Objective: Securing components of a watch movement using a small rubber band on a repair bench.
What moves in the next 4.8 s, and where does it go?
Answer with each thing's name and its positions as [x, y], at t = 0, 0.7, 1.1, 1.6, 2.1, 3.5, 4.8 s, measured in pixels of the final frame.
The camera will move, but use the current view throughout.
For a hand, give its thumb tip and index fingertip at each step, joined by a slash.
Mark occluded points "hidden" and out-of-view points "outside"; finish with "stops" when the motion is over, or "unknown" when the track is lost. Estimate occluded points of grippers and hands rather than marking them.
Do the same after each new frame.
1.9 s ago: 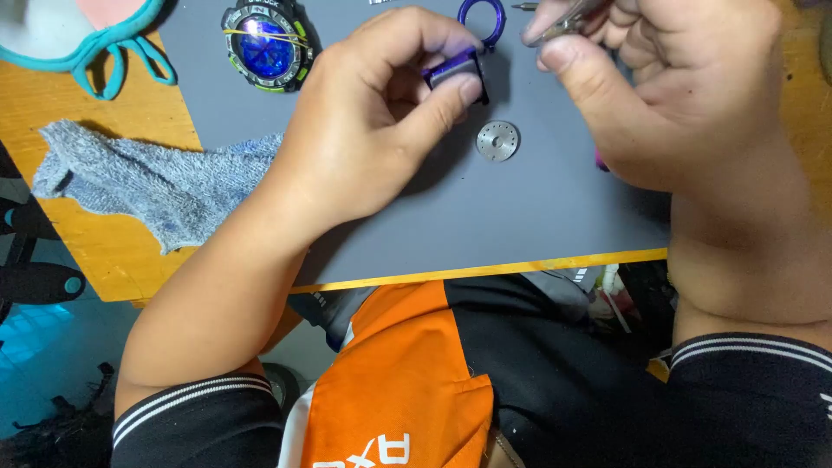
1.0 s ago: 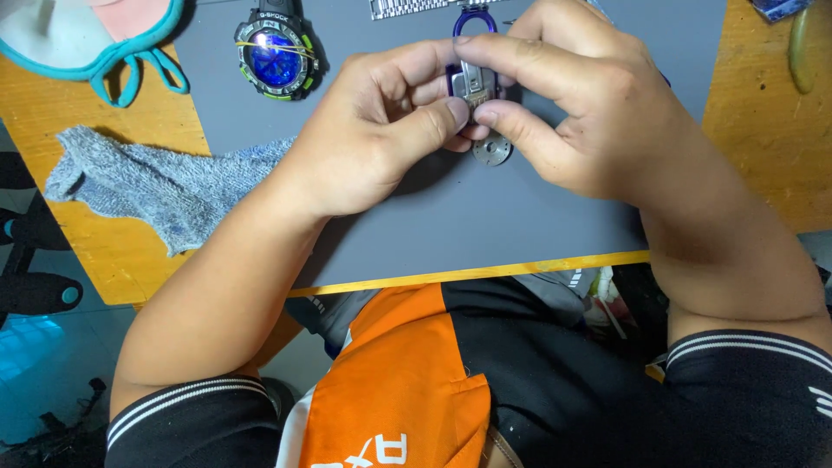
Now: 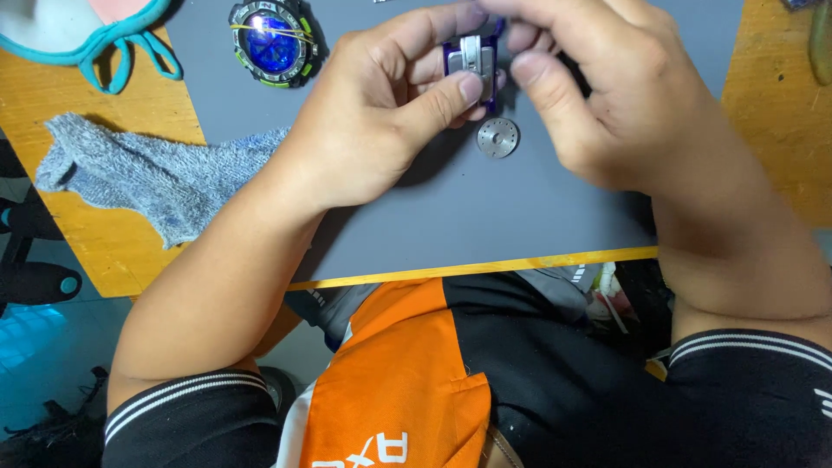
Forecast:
purple rectangular watch case: [471, 72] [478, 105] [483, 118] [503, 48] [492, 47] [480, 38] [470, 23]
silver metal watch clasp: [472, 68] [489, 103] [499, 116] [513, 62] [502, 64] [495, 54] [483, 38]
left hand: [479, 85]/[495, 13] [488, 126]/outside [497, 139]/outside [497, 100]/[507, 8] [485, 84]/[501, 13] [473, 72]/[493, 13] [459, 58]/outside
right hand: [526, 57]/[489, 8] [493, 95]/[482, 75] [502, 110]/[495, 92] [540, 33]/[544, 13] [527, 39]/[542, 4] outside outside

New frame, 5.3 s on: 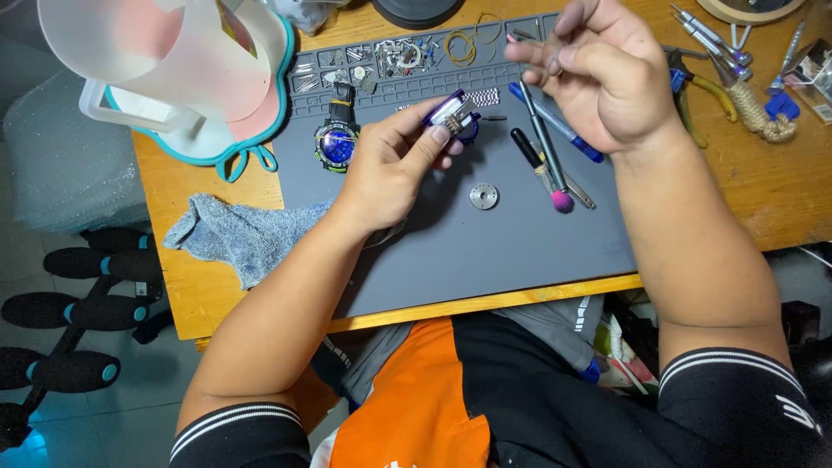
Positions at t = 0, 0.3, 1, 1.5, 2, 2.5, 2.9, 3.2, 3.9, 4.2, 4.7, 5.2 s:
purple rectangular watch case: [449, 114] [450, 112] [468, 142] [467, 153] [464, 155] [457, 142] [453, 146] [451, 145] [453, 142] [456, 131] [477, 141] [483, 144]
silver metal watch clasp: [456, 122] [457, 118] [475, 149] [468, 162] [466, 163] [462, 151] [458, 155] [458, 153] [458, 146] [461, 139] [473, 150] [473, 149]
thin yellow rubber band: [549, 60] [558, 65] [497, 140] [489, 145] [486, 154] [487, 141] [471, 165] [473, 163] [482, 149] [494, 139] [490, 150] [493, 153]
left hand: [445, 130]/[457, 102] [444, 129]/[456, 100] [463, 157]/[480, 138] [458, 168]/[479, 138] [455, 169]/[476, 140] [452, 156]/[471, 130] [455, 158]/[471, 133] [455, 156]/[471, 133] [450, 151]/[469, 133] [452, 147]/[458, 111] [458, 156]/[467, 119] [448, 156]/[472, 130]
right hand: [562, 59]/[561, 36] [560, 56]/[550, 21] [481, 173]/[498, 102] [479, 159]/[483, 134] [476, 166]/[481, 140] [469, 147]/[487, 125] [457, 161]/[468, 155] [457, 157]/[468, 151] [458, 150]/[477, 140] [474, 145]/[496, 110] [470, 144]/[484, 118] [468, 149]/[491, 131]

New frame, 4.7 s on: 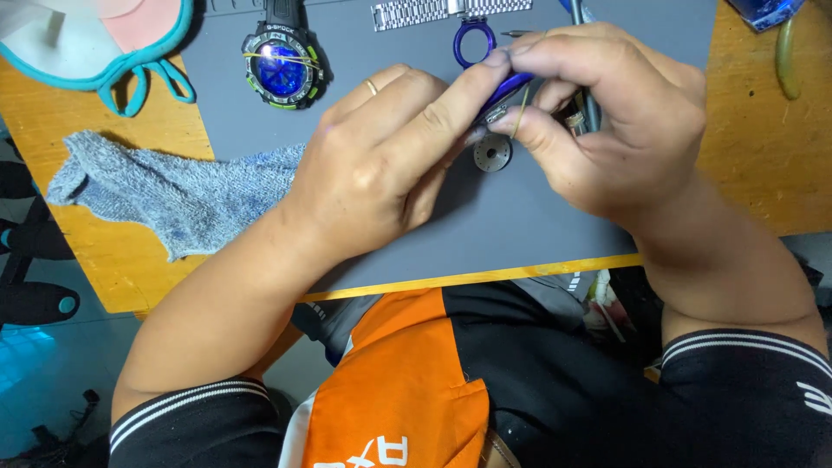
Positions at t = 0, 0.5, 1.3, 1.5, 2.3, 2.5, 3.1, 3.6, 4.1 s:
purple rectangular watch case: [504, 99] [515, 108] [487, 93] [487, 101] [479, 110] [485, 123] [492, 152] [462, 136] [407, 25]
silver metal watch clasp: [495, 114] [496, 112] [497, 108] [498, 113] [484, 119] [493, 126] [506, 157] [474, 137] [420, 20]
thin yellow rubber band: [521, 110] [526, 119] [550, 103] [541, 106] [524, 97] [514, 129] [497, 150] [460, 129] [432, 90]
left hand: [470, 119]/[492, 61] [455, 124]/[499, 82] [472, 122]/[491, 59] [471, 124]/[502, 71] [479, 135]/[504, 90] [483, 136]/[507, 95] [485, 168]/[515, 134] [437, 153]/[477, 93] [390, 49]/outside
right hand: [489, 95]/[520, 55] [487, 106]/[528, 82] [494, 117]/[548, 53] [484, 138]/[532, 49] [482, 145]/[496, 129] [475, 157]/[516, 95] [481, 189]/[515, 97] [473, 183]/[481, 130] [483, 183]/[445, 160]

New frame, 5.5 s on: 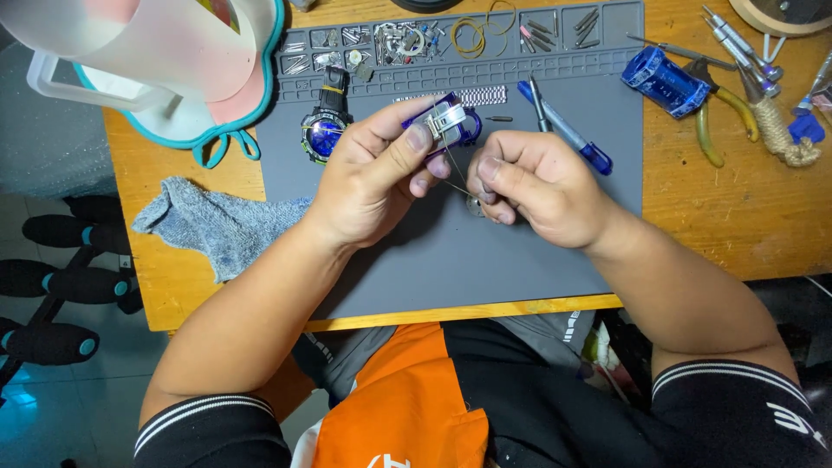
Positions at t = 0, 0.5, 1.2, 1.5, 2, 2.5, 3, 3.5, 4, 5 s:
purple rectangular watch case: [438, 125] [458, 153] [470, 154] [472, 151] [468, 147] [464, 148] [466, 152] [450, 140] [485, 200] [445, 131]
silver metal watch clasp: [445, 124] [466, 152] [479, 161] [484, 156] [481, 152] [476, 155] [476, 158] [460, 142] [492, 205] [455, 133]
thin yellow rubber band: [452, 166] [460, 156] [476, 157] [476, 152] [472, 148] [467, 148] [468, 152] [454, 143] [493, 183] [453, 155]
left hand: [423, 129]/[443, 97] [446, 158]/[467, 129] [466, 177]/[480, 136] [472, 174]/[459, 153] [463, 164]/[444, 168] [461, 164]/[473, 153] [463, 168]/[472, 156] [439, 147]/[456, 135] [479, 204]/[484, 208] [437, 137]/[450, 134]
right hand: [482, 163]/[489, 192] [497, 146]/[500, 171] [488, 161]/[495, 182] [493, 158]/[501, 186] [489, 154]/[508, 183] [484, 156]/[513, 183] [482, 161]/[505, 187] [504, 148]/[493, 173] [506, 139]/[502, 164] [471, 191]/[463, 192]

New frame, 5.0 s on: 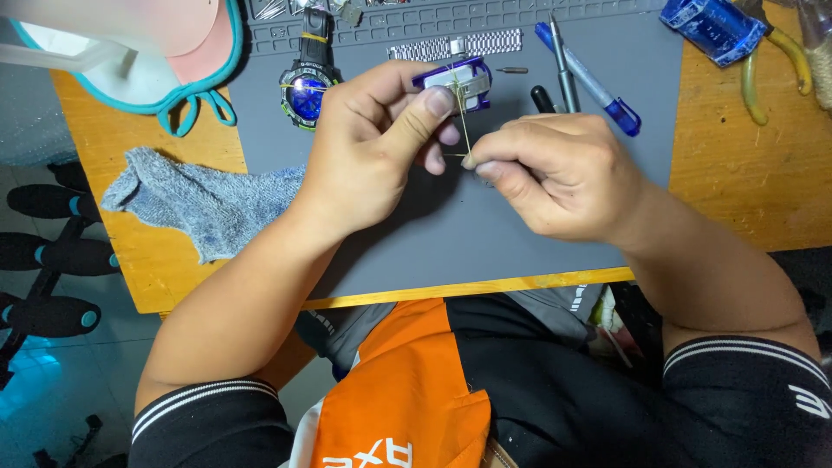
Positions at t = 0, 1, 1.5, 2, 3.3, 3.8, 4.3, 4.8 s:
purple rectangular watch case: [454, 87] [451, 97] [495, 164] [484, 136] [440, 103] [495, 166] [464, 103] [456, 93]
silver metal watch clasp: [465, 90] [462, 96] [506, 172] [497, 148] [451, 102] [502, 176] [476, 109] [469, 98]
thin yellow rubber band: [463, 117] [456, 109] [504, 153] [500, 142] [447, 119] [504, 160] [478, 115] [467, 111]
left hand: [444, 95]/[458, 90] [426, 98]/[462, 94] [486, 170]/[493, 171] [475, 146]/[493, 134] [414, 102]/[450, 88] [487, 178]/[494, 163] [454, 113]/[467, 101] [445, 102]/[458, 91]
right hand: [484, 161]/[473, 162] [497, 118]/[493, 126] [552, 101]/[538, 43] [598, 106]/[584, 42] [526, 139]/[544, 162] [527, 125]/[517, 139] [486, 150]/[483, 141] [478, 157]/[480, 161]

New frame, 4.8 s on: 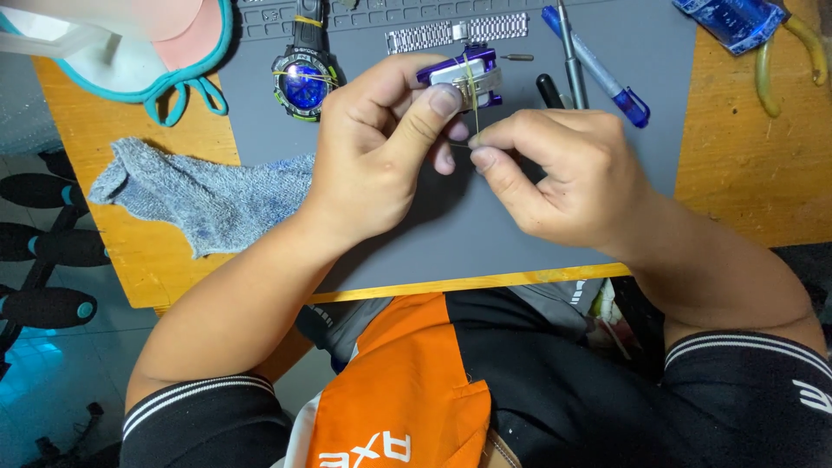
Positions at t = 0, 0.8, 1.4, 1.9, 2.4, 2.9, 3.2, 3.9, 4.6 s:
purple rectangular watch case: [462, 82] [491, 170] [479, 111] [442, 60] [427, 50] [431, 64] [488, 168] [481, 108] [441, 56]
silver metal watch clasp: [476, 87] [499, 180] [485, 122] [457, 66] [440, 44] [441, 62] [497, 179] [486, 121] [454, 58]
thin yellow rubber band: [473, 101] [495, 171] [492, 113] [458, 77] [439, 66] [439, 75] [493, 169] [494, 111] [452, 66]
left hand: [451, 92]/[464, 80] [475, 166]/[499, 160] [472, 122]/[477, 107] [429, 69]/[449, 52] [403, 55]/[434, 42] [405, 67]/[444, 55] [467, 163]/[502, 158] [477, 121]/[484, 107] [419, 62]/[447, 49]
right hand: [484, 150]/[485, 155] [560, 117]/[565, 60] [549, 173]/[568, 111] [495, 173]/[493, 147] [478, 177]/[489, 167] [485, 127]/[512, 95] [515, 129]/[545, 72] [543, 182]/[543, 118] [498, 186]/[498, 146]

